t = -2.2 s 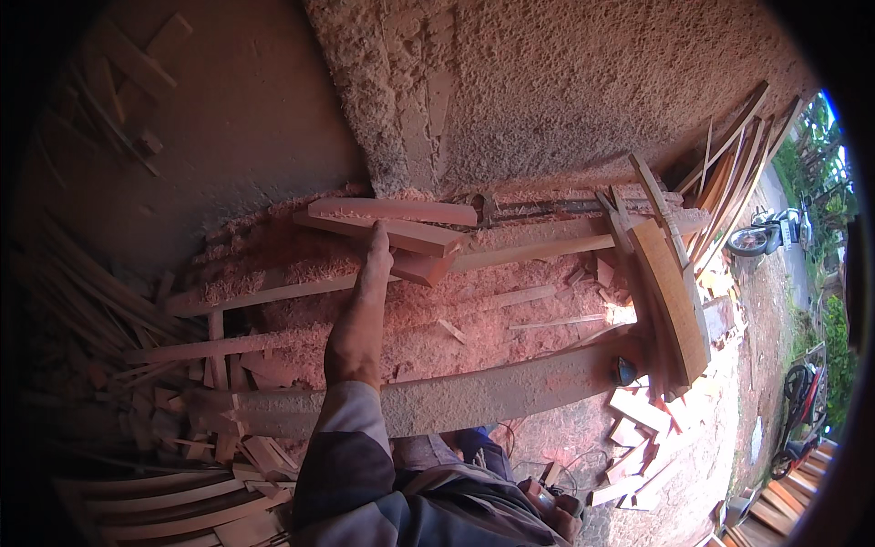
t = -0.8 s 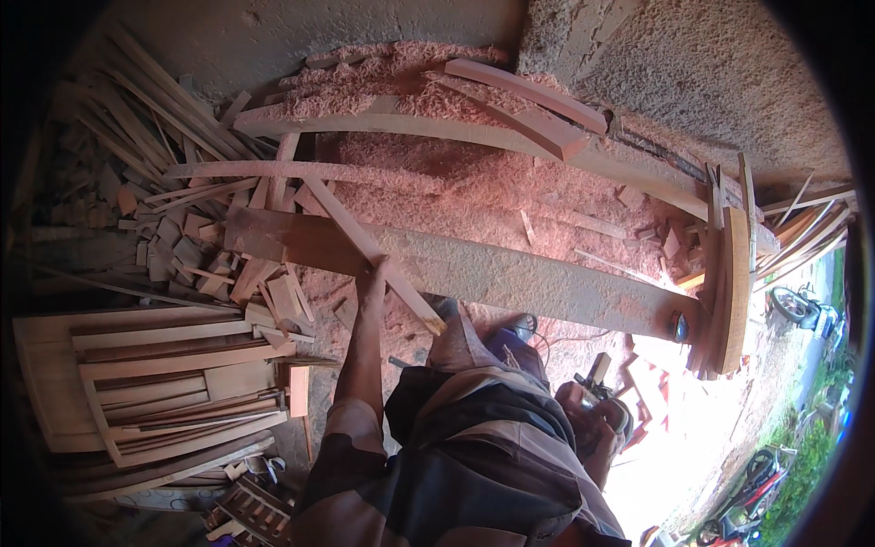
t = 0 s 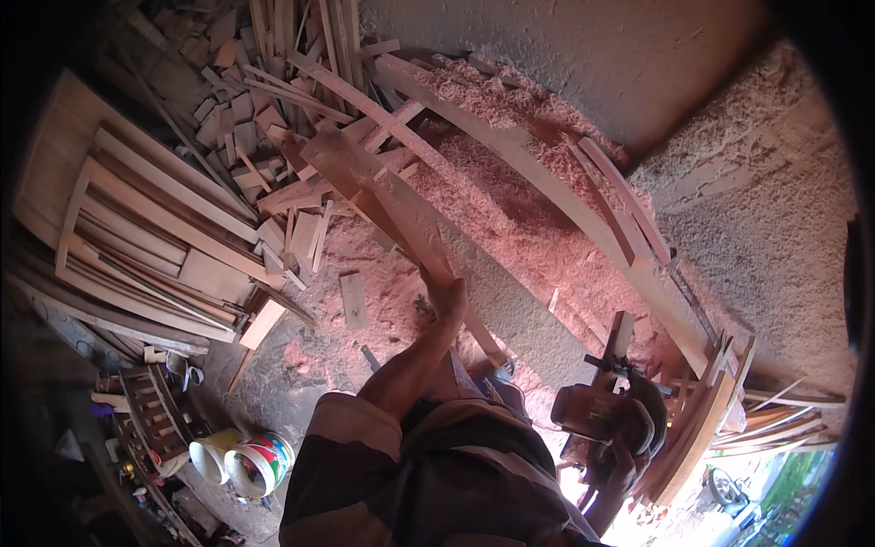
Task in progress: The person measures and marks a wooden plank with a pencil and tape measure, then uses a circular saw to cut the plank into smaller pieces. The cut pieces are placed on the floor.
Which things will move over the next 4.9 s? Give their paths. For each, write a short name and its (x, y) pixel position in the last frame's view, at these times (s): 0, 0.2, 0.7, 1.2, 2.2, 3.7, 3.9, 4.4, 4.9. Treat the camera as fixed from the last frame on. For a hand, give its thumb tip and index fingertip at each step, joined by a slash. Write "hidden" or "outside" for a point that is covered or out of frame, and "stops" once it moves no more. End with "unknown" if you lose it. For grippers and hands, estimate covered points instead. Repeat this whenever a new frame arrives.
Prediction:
short wooden plank: (437, 268) (435, 254) (414, 233) (418, 232) (417, 231) (409, 217) (404, 216) (402, 218) (397, 214)
circular saw with guide fence: (612, 413) (614, 384) (598, 363) (527, 348) (509, 333) (476, 304) (466, 294) (449, 280) (436, 267)
left hand: (454, 271)/(418, 253) (454, 265)/(416, 249) (425, 221)/(390, 213) (411, 261)/(408, 219) (440, 291)/(450, 244) (429, 255)/(441, 228) (416, 242)/(431, 221) (408, 231)/(416, 206) (393, 220)/(406, 203)
right hand: (614, 438)/(619, 421) (624, 413)/(632, 378) (603, 395)/(606, 369) (536, 395)/(538, 356) (509, 383)/(509, 349) (483, 353)/(481, 320) (473, 344)/(470, 311) (453, 325)/(451, 292) (440, 312)/(438, 276)

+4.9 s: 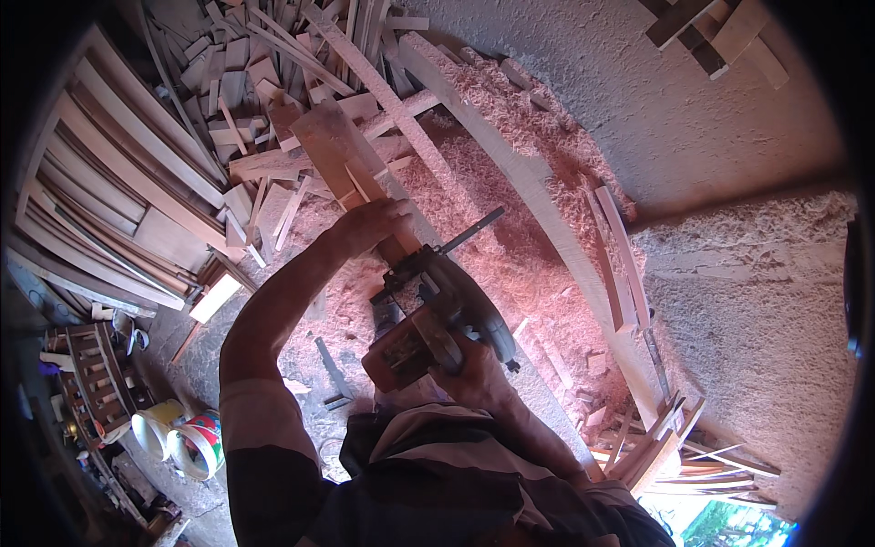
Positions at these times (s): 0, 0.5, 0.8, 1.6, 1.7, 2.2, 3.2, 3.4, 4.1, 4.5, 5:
short wooden plank: (395, 230) (397, 229) (394, 231) hidden hidden hidden hidden hidden hidden hidden (375, 228)
circular saw with guide fence: (437, 319) (428, 302) (422, 292) (406, 267) (402, 261) (387, 235) (359, 201) (356, 192) (348, 175) (335, 161) (294, 85)
left hand: (389, 235)/(408, 220) (382, 225)/(398, 208) (372, 232)/(385, 194) (329, 311)/(347, 296) (326, 306)/(345, 290) (319, 286)/(337, 271) (304, 252)/(316, 239) (295, 241)/(310, 228) (284, 222)/(300, 212) (268, 203)/(286, 195) (234, 147)/(244, 130)
right hand: (434, 370)/(437, 327) (422, 354)/(428, 322) (412, 342)/(419, 307) (384, 314)/(391, 275) (380, 310)/(388, 268) (366, 283)/(376, 248) (348, 247)/(363, 220) (339, 237)/(352, 210) (326, 217)/(336, 192) (312, 191)/(320, 173) (284, 125)/(287, 100)

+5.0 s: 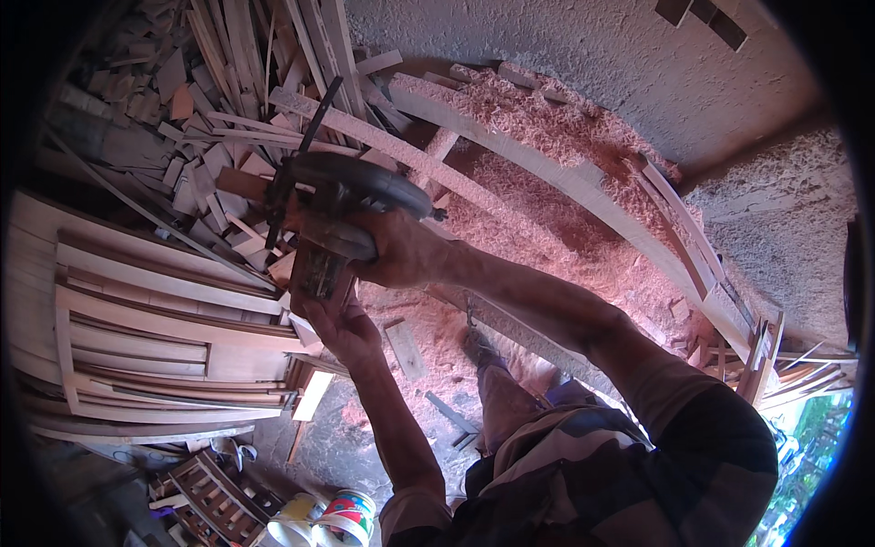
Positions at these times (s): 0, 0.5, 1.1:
circular saw with guide fence: (332, 212) (623, 298) (679, 381)
left hand: (306, 309)/(297, 275) (548, 350)/(548, 325) (531, 323)/(502, 316)
right hand: (353, 267)/(339, 237) (632, 357)/(635, 318) (666, 411)/(671, 392)

